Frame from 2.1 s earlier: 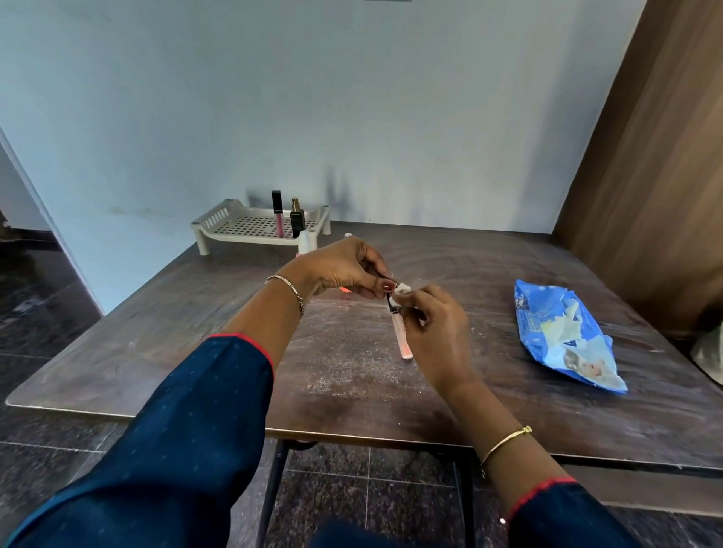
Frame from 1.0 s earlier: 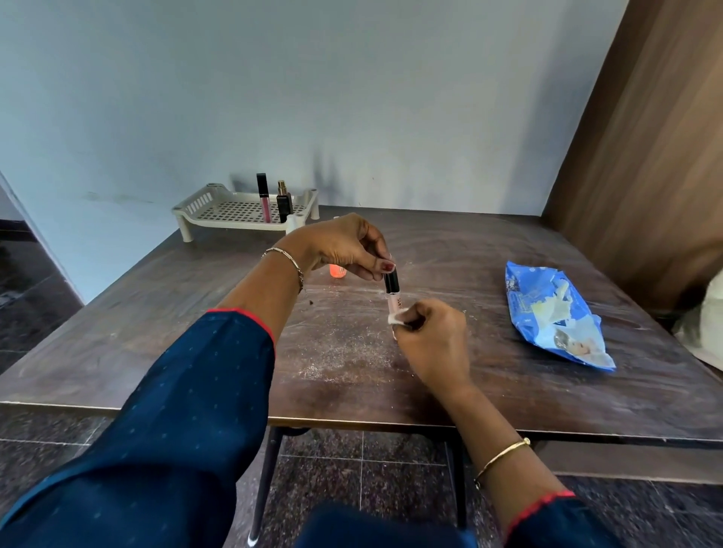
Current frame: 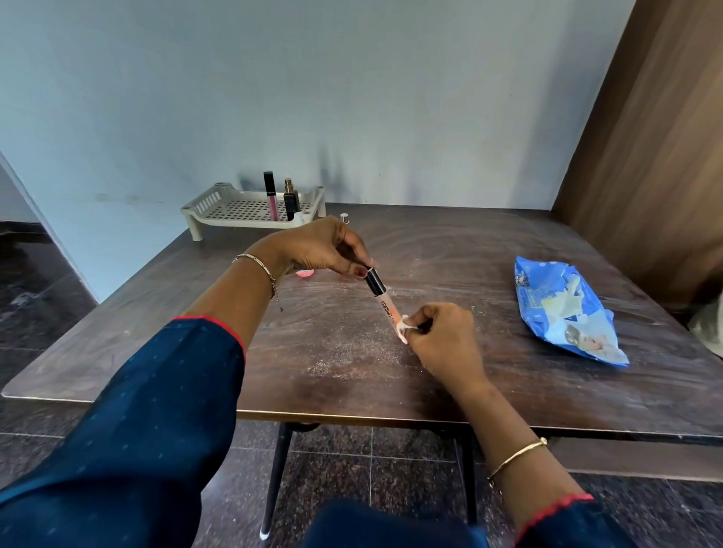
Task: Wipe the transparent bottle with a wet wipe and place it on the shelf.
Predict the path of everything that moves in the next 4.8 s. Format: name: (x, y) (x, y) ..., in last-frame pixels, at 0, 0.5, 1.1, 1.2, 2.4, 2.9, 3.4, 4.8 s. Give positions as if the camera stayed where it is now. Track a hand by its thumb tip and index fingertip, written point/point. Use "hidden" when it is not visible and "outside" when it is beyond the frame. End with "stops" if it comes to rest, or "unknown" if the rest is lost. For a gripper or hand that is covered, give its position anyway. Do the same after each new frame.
clear peach lip gloss tube with black cap: (386, 303) (396, 307) (392, 304) (392, 305) (386, 309) (390, 306) (389, 318) (371, 283)
white wet wipe: (403, 329) (395, 277) (404, 333) (403, 321) (391, 306) (397, 337) (384, 294) (381, 320)
left hand: (360, 277)/(371, 267) (381, 277)/(394, 260) (366, 275)/(380, 266) (371, 276)/(380, 267) (373, 281)/(369, 273) (374, 285)/(378, 274) stops
right hand: (403, 327)/(404, 324) (390, 277)/(394, 276) (402, 334)/(406, 331) (397, 323)/(403, 319) (385, 308)/(390, 311) (392, 340)/(403, 339) (386, 295)/(388, 291) (379, 323)/(382, 310)

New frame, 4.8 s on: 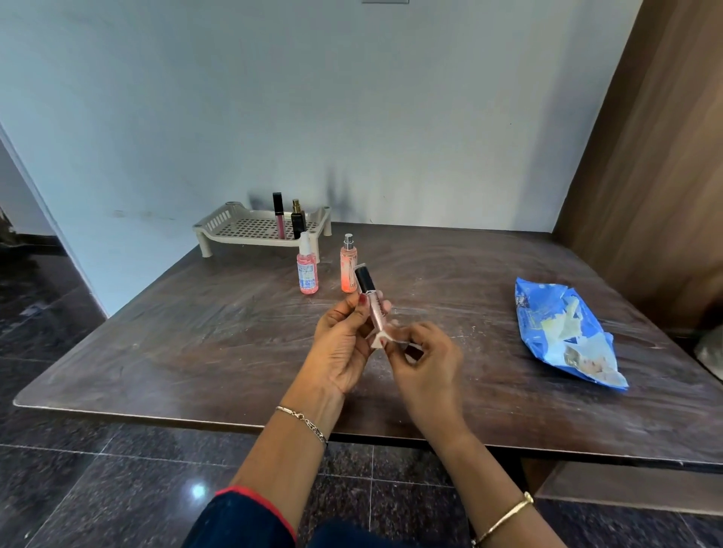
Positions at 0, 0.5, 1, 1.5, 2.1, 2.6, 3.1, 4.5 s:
clear peach lip gloss tube with black cap: (373, 302) (386, 307) (385, 290) (379, 310) (387, 323) (382, 303) (390, 311) (339, 292)
white wet wipe: (382, 338) (391, 293) (381, 288) (389, 285) (397, 290) (385, 311) (389, 300) (362, 335)
left hand: (372, 303)/(381, 296) (388, 303)/(393, 291) (389, 297)/(391, 291) (381, 308)/(391, 300) (390, 318)/(398, 316) (381, 305)/(394, 310) (389, 311)/(407, 307) (338, 282)/(355, 279)
right hand: (380, 341)/(384, 329) (387, 295)/(391, 284) (385, 292)/(393, 291) (391, 288)/(389, 286) (405, 295)/(405, 293) (403, 329)/(392, 316) (403, 324)/(392, 306) (373, 337)/(362, 326)

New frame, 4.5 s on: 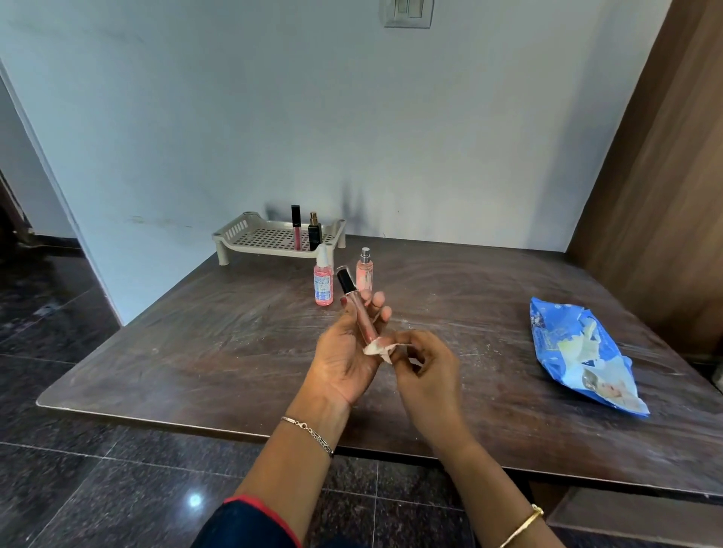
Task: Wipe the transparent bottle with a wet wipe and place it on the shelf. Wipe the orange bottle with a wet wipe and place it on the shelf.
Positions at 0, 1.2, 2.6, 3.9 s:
clear peach lip gloss tube with black cap: (358, 306) (277, 224) stops
white wet wipe: (380, 349) (351, 299) (383, 303) (421, 325)
orange bottle with silver nozzle: (365, 277) (365, 277) (365, 276) (416, 353)
left hand: (357, 296)/(374, 293) (278, 222)/(273, 225) (377, 248)/(373, 244) (419, 311)/(420, 309)
right hand: (391, 352)/(381, 340) (351, 302)/(348, 294) (383, 308)/(386, 300) (428, 346)/(422, 331)

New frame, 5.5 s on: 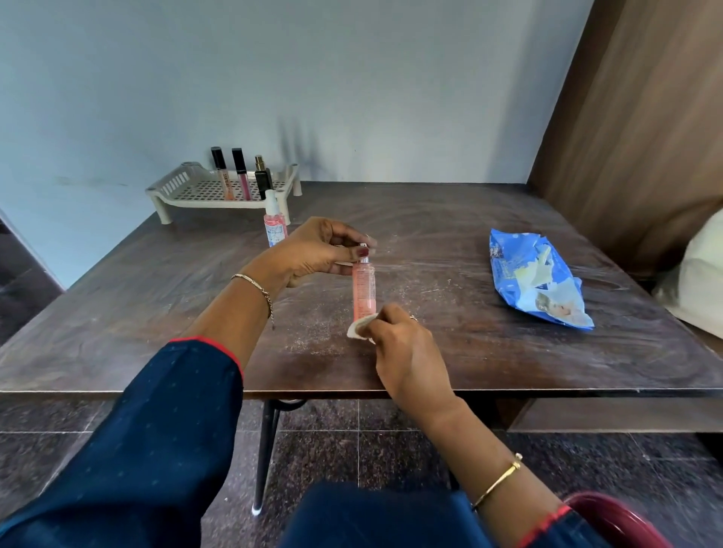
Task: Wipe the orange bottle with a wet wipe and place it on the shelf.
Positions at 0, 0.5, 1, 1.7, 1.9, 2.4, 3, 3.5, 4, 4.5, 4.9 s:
white wet wipe: (361, 328) (352, 277) (343, 322) (332, 323) (341, 321) (335, 278) (335, 280) (354, 321) (338, 292) (346, 307) (351, 315)
orange bottle with silver nozzle: (364, 288) (356, 293) (346, 289) (332, 288) (333, 290) (338, 299) (342, 299) (344, 297) (339, 302) (340, 295) (338, 293)
left hand: (366, 258)/(373, 247) (354, 258)/(361, 245) (357, 251)/(357, 244) (335, 250)/(333, 241) (334, 252)/(331, 243) (331, 256)/(325, 246) (332, 258)/(326, 247) (336, 263)/(330, 250) (326, 266)/(322, 254) stops
right hand: (375, 335)/(361, 326) (367, 295)/(359, 284) (363, 332)/(349, 321) (351, 330)/(337, 325) (360, 325)/(345, 318) (332, 274)/(334, 262) (333, 277)/(338, 266) (351, 314)/(357, 300) (334, 296)/(343, 277) (342, 302)/(347, 289) (347, 314)/(355, 296)

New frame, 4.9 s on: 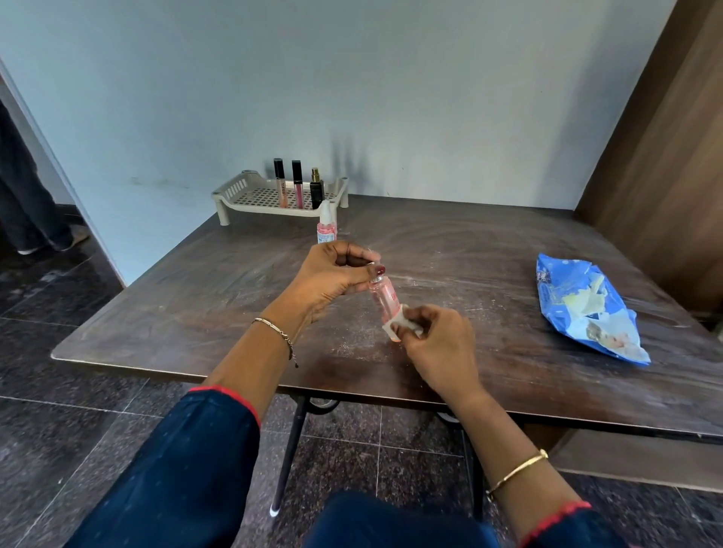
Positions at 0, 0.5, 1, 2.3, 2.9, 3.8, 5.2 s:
white wet wipe: (398, 325) (392, 295) (395, 306) (387, 260) (383, 307) (388, 297) (431, 244)
orange bottle with silver nozzle: (387, 303) (391, 308) (392, 300) (380, 261) (382, 268) (389, 264) (388, 275)
left hand: (381, 273)/(377, 260) (386, 276)/(387, 258) (391, 270)/(391, 251) (388, 272)/(396, 257) (386, 269)/(403, 270) (388, 256)/(419, 259) (379, 255)/(400, 264)
right hand: (394, 324)/(402, 307) (394, 294)/(388, 284) (395, 306)/(393, 293) (392, 267)/(389, 234) (392, 313)/(381, 281) (402, 300)/(384, 274) (438, 235)/(423, 251)

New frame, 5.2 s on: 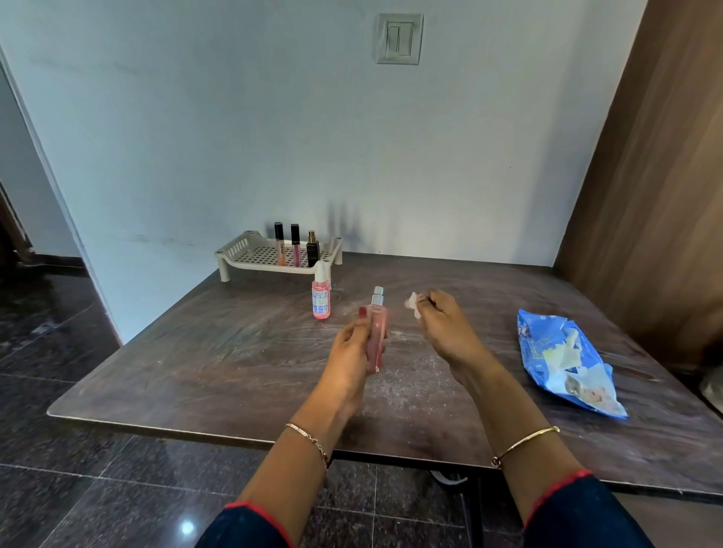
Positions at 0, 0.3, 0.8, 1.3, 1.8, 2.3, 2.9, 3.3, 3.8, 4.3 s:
white wet wipe: (413, 303) (392, 311) (406, 321) (366, 320) (369, 311) (338, 350) (311, 295) (290, 293) (304, 281) (304, 278)
orange bottle with silver nozzle: (375, 331) (375, 331) (365, 318) (366, 333) (362, 327) (316, 313) (271, 289) (249, 234) (261, 242) (256, 243)
left hand: (367, 314)/(386, 321) (365, 308)/(394, 310) (356, 297)/(381, 305) (360, 301)/(389, 304) (355, 296)/(386, 302) (294, 285)/(323, 295) (257, 271)/(279, 275) (252, 218)/(244, 224) (272, 229)/(260, 230) (266, 234)/(252, 235)
right hand: (420, 295)/(407, 309) (381, 309)/(377, 303) (397, 331)/(412, 314) (379, 318)/(363, 311) (382, 314)/(369, 302) (343, 352)/(331, 342) (306, 299)/(313, 290) (288, 294)/(292, 286) (302, 283)/(306, 275) (303, 279)/(307, 271)

